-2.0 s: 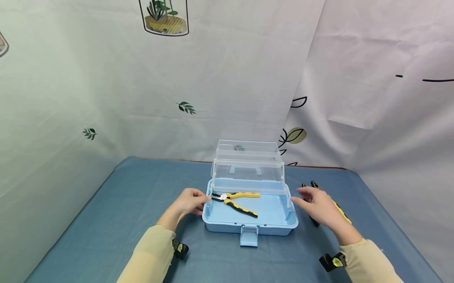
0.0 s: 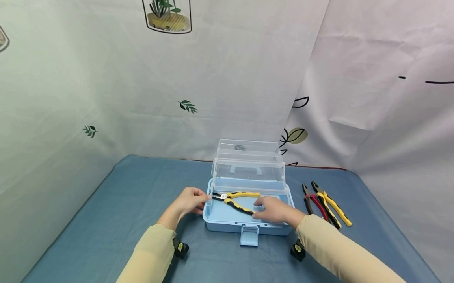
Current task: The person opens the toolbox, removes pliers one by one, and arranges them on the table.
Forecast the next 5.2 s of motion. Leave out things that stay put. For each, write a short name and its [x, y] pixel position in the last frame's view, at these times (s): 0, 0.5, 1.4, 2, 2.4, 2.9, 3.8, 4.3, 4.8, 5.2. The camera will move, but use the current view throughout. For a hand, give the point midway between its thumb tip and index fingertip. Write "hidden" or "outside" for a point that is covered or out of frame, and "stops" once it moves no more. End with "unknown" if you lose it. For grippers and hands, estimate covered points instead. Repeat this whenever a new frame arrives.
yellow and black pliers: [236, 200] [236, 200] [242, 209] [242, 209] [242, 210] [243, 211] [245, 210] [247, 209] [250, 208] [254, 207]
right hand: [250, 214] [252, 220] [255, 217] [254, 216] [256, 218] [256, 218] [257, 214] [259, 212] [261, 212] [265, 211]

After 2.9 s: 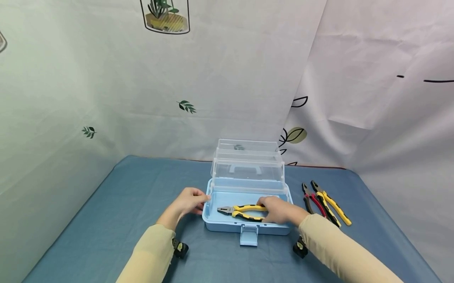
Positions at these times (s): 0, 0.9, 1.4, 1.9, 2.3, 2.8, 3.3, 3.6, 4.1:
yellow and black pliers: [243, 211] [244, 210] [247, 209] [250, 208] [253, 207] [262, 201] [271, 196] [276, 193] [282, 190]
right hand: [256, 218] [257, 214] [258, 212] [261, 212] [265, 211] [274, 208] [283, 205] [287, 202] [293, 201]

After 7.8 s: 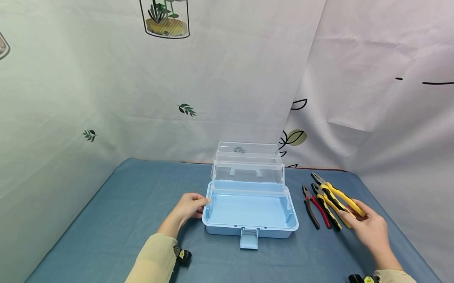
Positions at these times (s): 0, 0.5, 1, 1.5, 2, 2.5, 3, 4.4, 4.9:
yellow and black pliers: [336, 195] [340, 196] [342, 198] [344, 199] [347, 200] [349, 201] [351, 202] [346, 201] [341, 201]
right hand: [348, 207] [352, 209] [355, 210] [357, 211] [360, 212] [362, 212] [365, 212] [357, 211] [350, 215]

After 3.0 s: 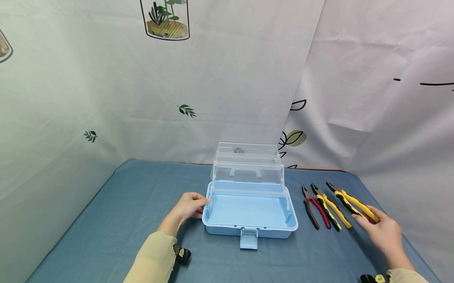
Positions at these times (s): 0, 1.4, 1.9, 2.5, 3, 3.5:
yellow and black pliers: [350, 202] [345, 202] [340, 201] stops
right hand: [364, 212] [356, 211] [350, 215] [350, 215] [352, 211] [347, 211]

